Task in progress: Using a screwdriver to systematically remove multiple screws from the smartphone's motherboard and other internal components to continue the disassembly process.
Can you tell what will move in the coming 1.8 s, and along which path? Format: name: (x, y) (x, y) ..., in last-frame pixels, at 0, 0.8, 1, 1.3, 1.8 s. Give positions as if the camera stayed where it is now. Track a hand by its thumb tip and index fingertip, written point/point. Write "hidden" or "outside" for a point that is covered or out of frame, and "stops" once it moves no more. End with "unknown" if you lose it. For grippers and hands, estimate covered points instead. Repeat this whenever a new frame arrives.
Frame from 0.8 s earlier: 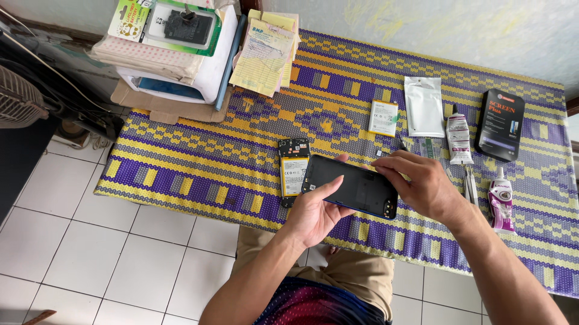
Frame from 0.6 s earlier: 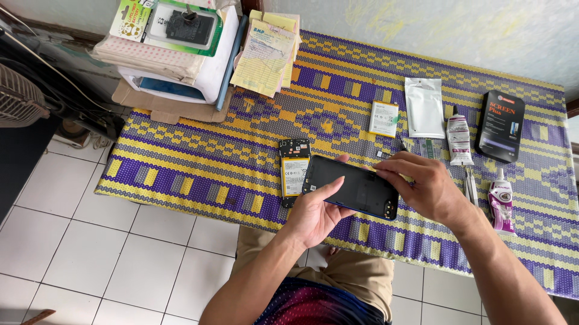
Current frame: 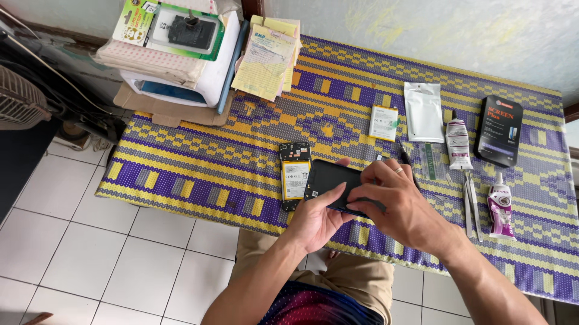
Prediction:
right hand: (354, 211)/(353, 206) (345, 211)/(344, 208) (359, 199)/(358, 196) (363, 189)/(360, 186) (372, 205)/(346, 206)

